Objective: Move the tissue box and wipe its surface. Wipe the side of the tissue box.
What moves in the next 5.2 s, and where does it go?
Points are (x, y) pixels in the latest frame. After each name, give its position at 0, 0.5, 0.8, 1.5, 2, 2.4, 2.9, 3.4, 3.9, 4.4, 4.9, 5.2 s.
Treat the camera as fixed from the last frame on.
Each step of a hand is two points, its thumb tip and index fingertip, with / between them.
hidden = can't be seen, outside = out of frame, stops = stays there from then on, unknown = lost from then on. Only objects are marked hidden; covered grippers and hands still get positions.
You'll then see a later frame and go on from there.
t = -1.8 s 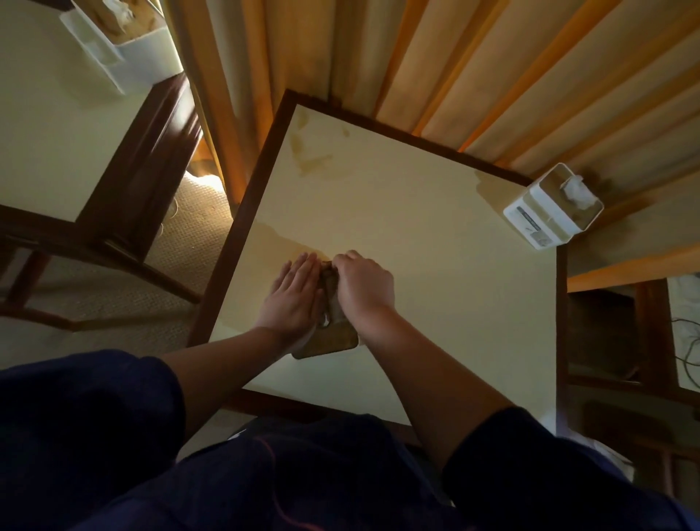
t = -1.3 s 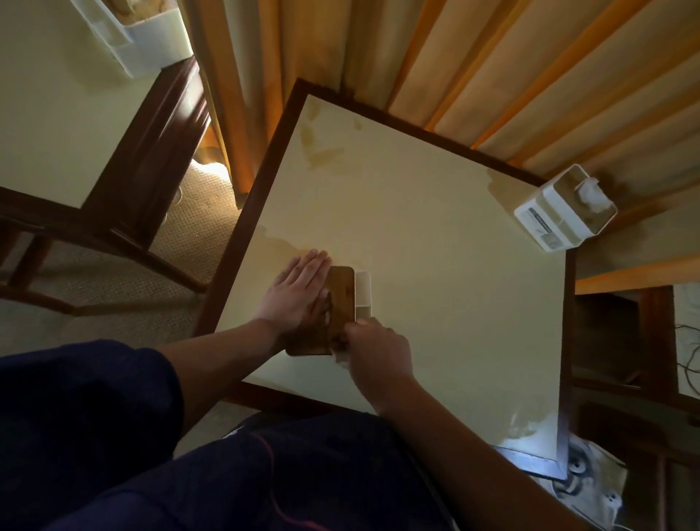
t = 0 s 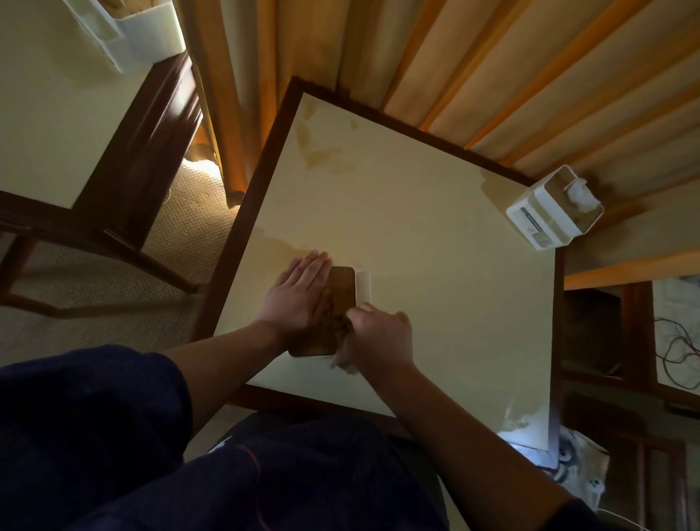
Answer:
white tissue box with wooden lid: (326, 311) (326, 311) (326, 311) (328, 309) (326, 310) (328, 312) (326, 311) (327, 310) (329, 309) (340, 309) stops
brown cleaning cloth: (345, 350) (347, 300) (352, 335) (343, 295) (357, 344) (344, 311) (357, 336) (354, 345) (387, 354) (429, 329) (383, 309) (384, 314)
left hand: (328, 288)/(324, 260) (327, 287)/(326, 260) (327, 288)/(326, 260) (330, 287)/(328, 261) (326, 287)/(325, 259) (328, 288)/(326, 262) (328, 288)/(327, 259) (330, 289)/(328, 259) (341, 293)/(328, 257) (357, 302)/(328, 260) stops
right hand: (345, 330)/(350, 332) (349, 292)/(346, 286) (345, 351)/(349, 345) (352, 283)/(346, 274) (347, 352)/(345, 351) (350, 283)/(349, 279) (349, 345)/(350, 339) (331, 353)/(351, 340) (387, 362)/(392, 362) (431, 333)/(419, 317) (376, 316)/(373, 294) (378, 321)/(375, 303)

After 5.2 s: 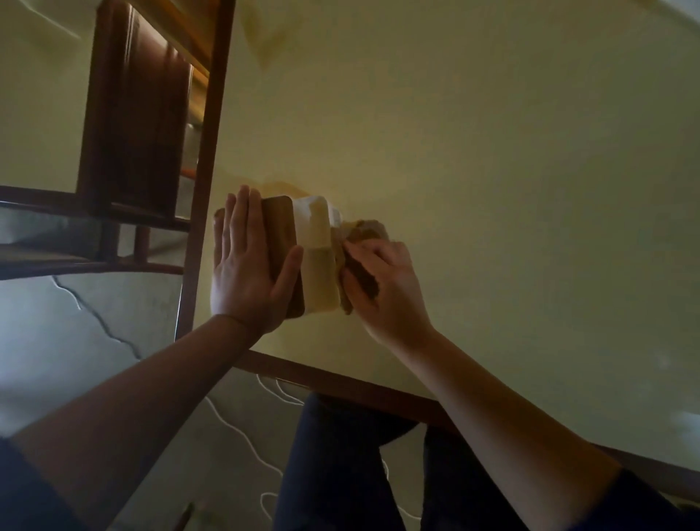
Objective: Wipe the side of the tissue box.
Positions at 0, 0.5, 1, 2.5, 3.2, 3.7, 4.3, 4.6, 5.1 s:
brown cleaning cloth: (362, 255) (363, 264) (348, 201) (363, 279) (361, 270) (355, 247) (358, 264) (354, 298) (335, 186)
left hand: (299, 242)/(249, 189) (308, 247)/(251, 189) (309, 249)/(249, 191) (310, 247)/(252, 190) (308, 247)/(247, 191) (311, 249)/(248, 191) (309, 248)/(248, 191) stops
right hand: (349, 267)/(349, 240) (329, 281)/(347, 233) (317, 196)/(316, 166) (326, 304)/(343, 250) (327, 289)/(340, 243) (324, 256)/(337, 212) (323, 278)/(338, 235) (333, 318)/(342, 264) (307, 174)/(311, 148)

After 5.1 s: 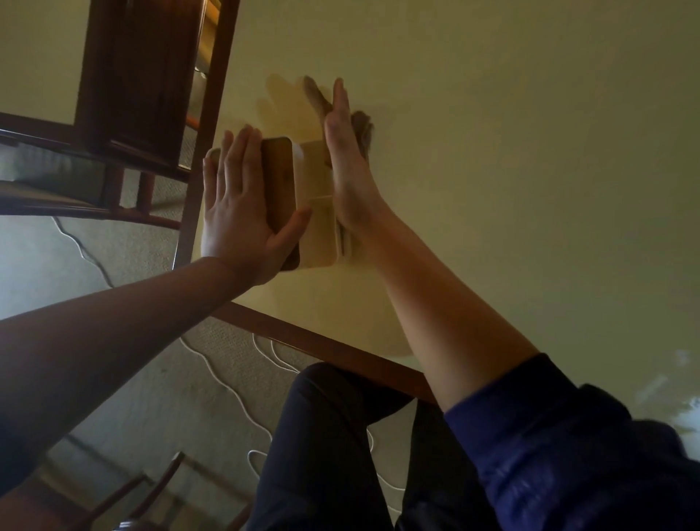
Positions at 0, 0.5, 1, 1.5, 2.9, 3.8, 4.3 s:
brown cleaning cloth: (350, 134) (365, 219) (359, 151) (369, 185) (360, 191) (364, 211) (346, 158)
left hand: (312, 199)/(249, 128) (311, 200)/(249, 127) (296, 167)/(207, 140) (319, 180)/(234, 132) (333, 218)/(282, 132) stops
right hand: (320, 112)/(327, 88) (338, 225)/(344, 183) (329, 134)/(334, 108) (352, 206)/(350, 158) (331, 209)/(333, 166) (336, 236)/(337, 186) (316, 170)/(315, 131)

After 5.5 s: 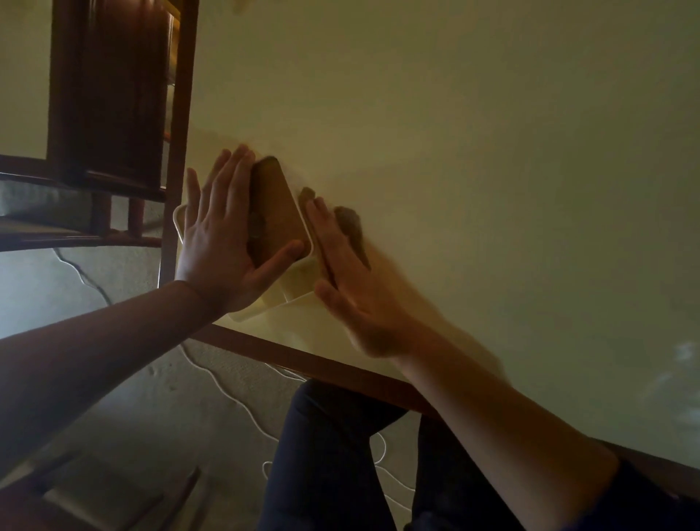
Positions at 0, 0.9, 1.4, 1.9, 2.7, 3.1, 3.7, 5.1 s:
white tissue box with wooden lid: (249, 235) (249, 235) (250, 235) (251, 261) (248, 252) stops
brown cleaning cloth: (341, 230) (327, 197) (316, 166) (322, 196) (316, 217) (303, 182) (318, 218) (309, 188)
left hand: (304, 239)/(244, 151) (301, 237)/(241, 152) (302, 240)/(243, 153) (290, 266)/(251, 172) (299, 249)/(242, 170) (301, 250)/(243, 170) (291, 239)/(239, 167) (290, 241)/(240, 169)
right hand: (309, 268)/(314, 206) (302, 212)/(296, 169) (294, 175)/(271, 138) (308, 204)/(295, 172) (302, 232)/(289, 186) (284, 190)/(270, 158) (298, 235)/(286, 186) (282, 194)/(272, 159)

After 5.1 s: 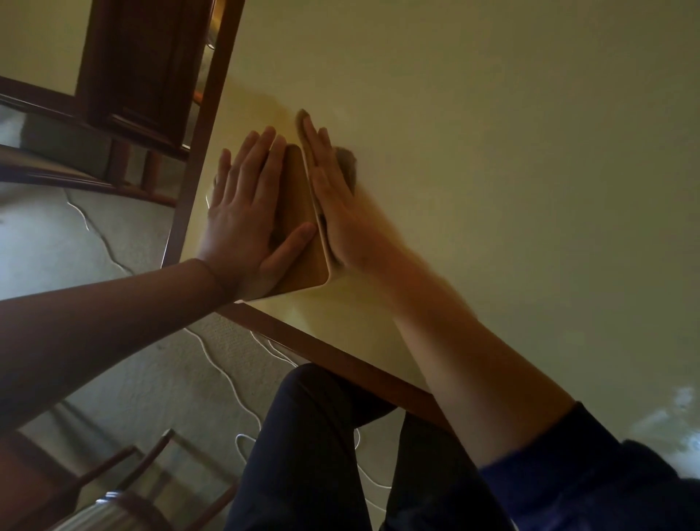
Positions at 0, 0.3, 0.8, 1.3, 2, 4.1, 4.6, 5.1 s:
brown cleaning cloth: (340, 169) (354, 247) (338, 157) (359, 251) (345, 188) hidden hidden (354, 249)
left hand: (314, 218)/(275, 137) (315, 218)/(275, 137) (315, 216)/(275, 137) (313, 219)/(274, 136) (314, 219)/(275, 137) (327, 256)/(290, 159) (327, 261)/(295, 164) (325, 255)/(288, 159)
right hand: (313, 170)/(307, 133) (334, 261)/(331, 214) (312, 164)/(305, 128) (340, 270)/(335, 222) (322, 198)/(319, 155) unknown

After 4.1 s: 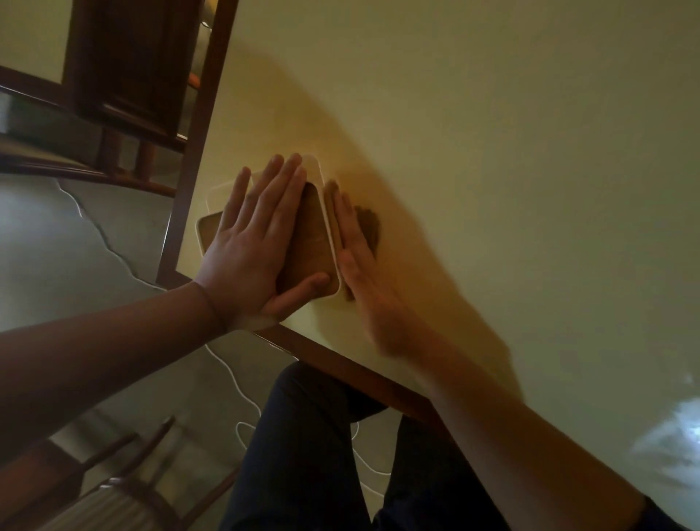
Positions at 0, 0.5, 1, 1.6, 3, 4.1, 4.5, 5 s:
white tissue box with wooden lid: (269, 239) (271, 237) (270, 238) (271, 238) (268, 239) (255, 236) (248, 233) (247, 252)
brown cleaning cloth: hidden hidden (362, 259) (346, 180) (361, 273) (357, 303) (433, 326) (376, 331)
left hand: (334, 268)/(296, 164) (334, 273)/(301, 169) (332, 267)/(293, 164) (333, 270)/(295, 166) (330, 269)/(292, 166) (316, 258)/(285, 159) (306, 311)/(300, 163) (239, 297)/(315, 268)

